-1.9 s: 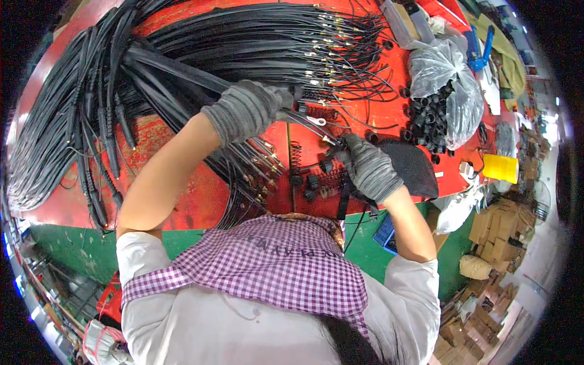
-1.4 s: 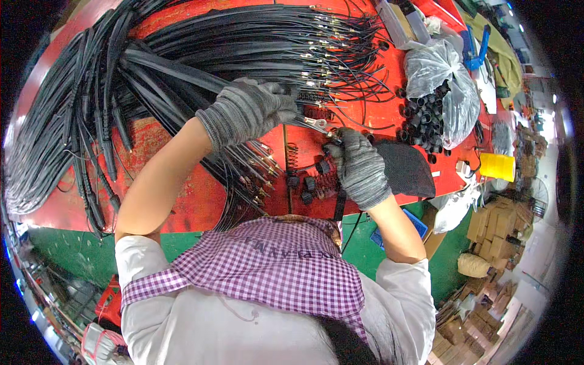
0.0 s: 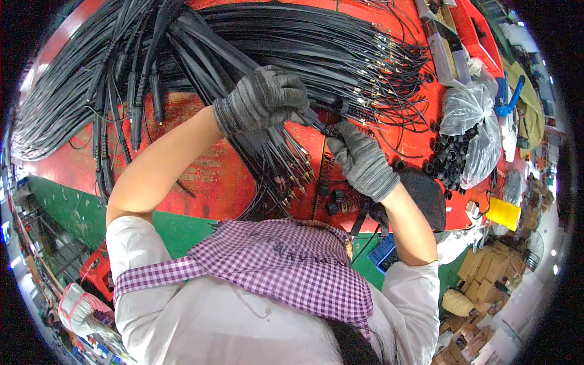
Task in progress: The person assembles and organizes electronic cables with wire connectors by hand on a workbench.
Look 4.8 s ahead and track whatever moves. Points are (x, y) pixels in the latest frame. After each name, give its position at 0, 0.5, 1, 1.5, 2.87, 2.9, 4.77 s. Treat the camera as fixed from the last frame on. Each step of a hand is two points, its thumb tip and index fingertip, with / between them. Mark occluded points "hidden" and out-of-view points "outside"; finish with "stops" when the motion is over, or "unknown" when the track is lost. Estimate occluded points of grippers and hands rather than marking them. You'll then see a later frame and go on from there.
black cable with metal terminals: (233, 57) (235, 55) (234, 57) (230, 59) (198, 50) (196, 50) (190, 42)
coil spring with black collar: (328, 130) (327, 128) (323, 124) (316, 124) (287, 108) (284, 105) (266, 100)
left hand: (296, 119)/(304, 106) (292, 119)/(308, 110) (304, 121)/(305, 109) (302, 122)/(305, 112) (275, 102)/(284, 90) (268, 102)/(278, 91) (243, 91)/(265, 80)
right hand: (333, 144)/(336, 127) (331, 141)/(333, 127) (330, 136)/(337, 119) (323, 140)/(328, 119) (295, 118)/(298, 121) (291, 112)/(293, 123) (287, 124)/(277, 114)

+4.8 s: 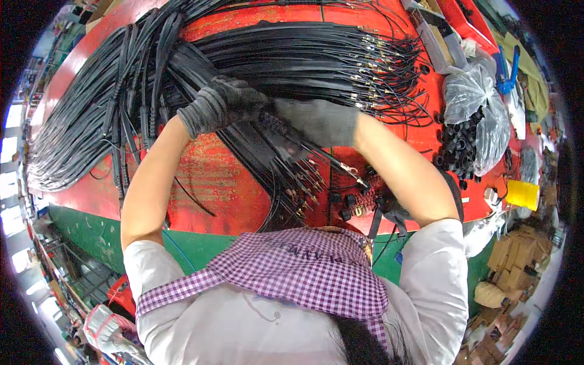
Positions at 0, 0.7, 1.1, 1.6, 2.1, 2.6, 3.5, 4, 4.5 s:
black cable with metal terminals: (190, 75) (239, 80) (236, 80) (242, 76) (244, 73) (242, 81) (238, 71) (243, 69) (242, 69)
coil spring with black collar: (267, 119) hidden hidden hidden (272, 84) (264, 95) (274, 86) (279, 82) (278, 83)
left hand: (247, 113)/(265, 100) (326, 140)/(323, 129) (338, 135)/(334, 132) (334, 133)/(334, 126) (352, 126)/(349, 120) (351, 124)/(349, 119) (356, 115)/(356, 109) (360, 110)/(362, 104) (357, 111)/(360, 104)
right hand: (289, 140)/(279, 131) (376, 162)/(378, 152) (382, 152)/(385, 147) (383, 155)/(386, 150) (383, 154)/(389, 149) (382, 152)/(387, 146) (385, 151)/(389, 144) (397, 154)/(393, 143) (388, 151)/(387, 141)

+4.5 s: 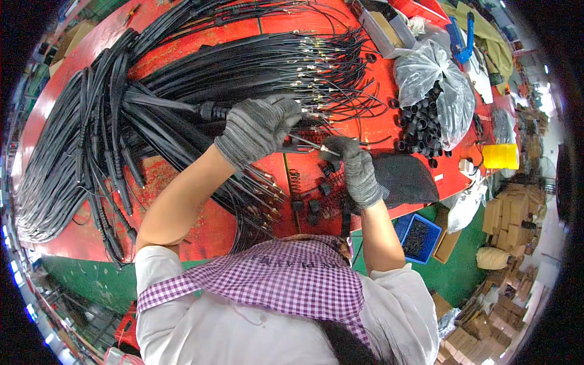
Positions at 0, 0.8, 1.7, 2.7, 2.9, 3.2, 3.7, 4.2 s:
black cable with metal terminals: (181, 105) (177, 106) (177, 107) (175, 108) (177, 107) (176, 105) (169, 105) (155, 110)
coil spring with black collar: (213, 111) (212, 111) (212, 113) (210, 112) (212, 112) (211, 110) (204, 109) (192, 113)
left hand: (294, 119)/(296, 112) (298, 118)/(296, 109) (298, 119)/(297, 112) (297, 124)/(299, 116) (297, 124)/(301, 116) (297, 121)/(300, 113) (290, 103)/(294, 92) (276, 78)/(293, 54)
right hand: (337, 151)/(336, 140) (371, 135)/(323, 141) (374, 140)/(322, 143) (341, 150)/(325, 140) (327, 158)/(322, 142) (321, 149)/(315, 135) (317, 122)/(303, 112) (292, 100)/(289, 124)

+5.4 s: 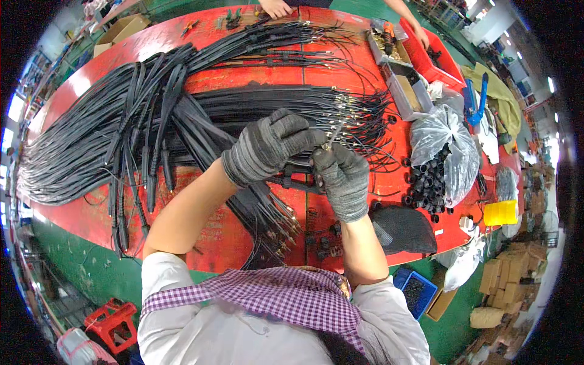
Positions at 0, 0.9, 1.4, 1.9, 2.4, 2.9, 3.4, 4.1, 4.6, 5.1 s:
black cable with metal terminals: (214, 130) (218, 136) (221, 134) (227, 121) (246, 87) (239, 92) (253, 90) stops
coil spring with black collar: hidden (245, 150) (248, 148) (304, 132) (285, 83) (281, 90) stops
black cable with metal terminals: hidden hidden hidden hidden hidden hidden (228, 161) (237, 163) (239, 165) (218, 143)
left hand: (297, 149)/(319, 137) (310, 167)/(330, 142) (317, 157)/(334, 139) (282, 140)/(284, 123) (246, 188)/(245, 172) (207, 218)/(207, 210) (261, 220)/(254, 206) (262, 215)/(266, 201) (252, 200)/(256, 184) (268, 201)/(276, 190)
right hand: (317, 155)/(311, 160) (320, 167)/(330, 143) (329, 153)/(332, 143) (338, 146)/(370, 122) (320, 87)/(316, 76) (300, 116)/(296, 109) (254, 200)/(256, 187) (259, 217)/(266, 200) (297, 226)/(290, 217) (354, 186)/(356, 169)

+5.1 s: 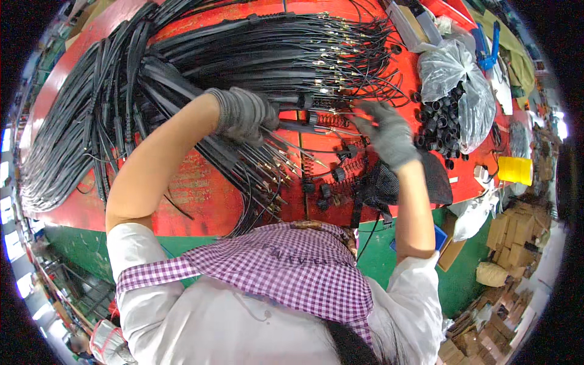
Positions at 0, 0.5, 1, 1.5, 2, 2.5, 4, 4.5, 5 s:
black cable with metal terminals: (190, 89) (209, 98) (212, 72) (203, 48) (191, 59) (198, 38) (209, 75) (201, 79) (191, 75)
coil spring with black collar: hidden (391, 112) (407, 123) (398, 147) (402, 146) (399, 151) (367, 128) (338, 123) (307, 112)
left hand: (256, 146)/(266, 132) (271, 167)/(274, 163) (321, 123)/(333, 115) (314, 62)/(323, 42) (313, 81)/(322, 57) (329, 83)/(336, 69) (336, 116)/(336, 111) (304, 121)/(317, 106) (262, 109)/(271, 84)
right hand: (360, 123)/(362, 103) (386, 118)/(385, 102) (404, 136)/(410, 125) (398, 156)/(404, 149) (398, 157)/(404, 145) (393, 161)/(380, 159) (372, 145)/(380, 128) (345, 138)/(355, 125) (315, 126)/(324, 108)

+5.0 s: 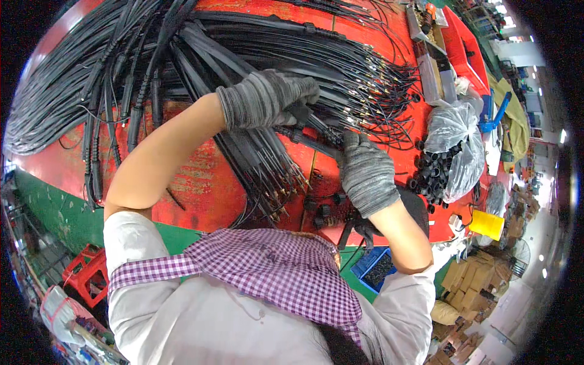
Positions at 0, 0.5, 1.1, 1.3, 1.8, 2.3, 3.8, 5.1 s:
black cable with metal terminals: (233, 62) (227, 60) (222, 59) (218, 61) (198, 50) (182, 37) (229, 55) (230, 57)
coil spring with black collar: (334, 137) (326, 128) (312, 123) (306, 120) (282, 103) (241, 88) (255, 78) (259, 79)
left hand: (295, 121)/(311, 100) (289, 120)/(301, 112) (298, 117)/(299, 109) (297, 112)/(303, 98) (267, 99)/(279, 82) (230, 77)/(244, 66) (323, 128)/(319, 122) (331, 135)/(328, 127)
right hand: (338, 152)/(350, 138) (330, 143)/(338, 131) (319, 135)/(331, 124) (316, 132)/(327, 123) (292, 121)/(295, 111) (241, 90)/(247, 106) (357, 159)/(355, 151) (408, 174)/(383, 147)

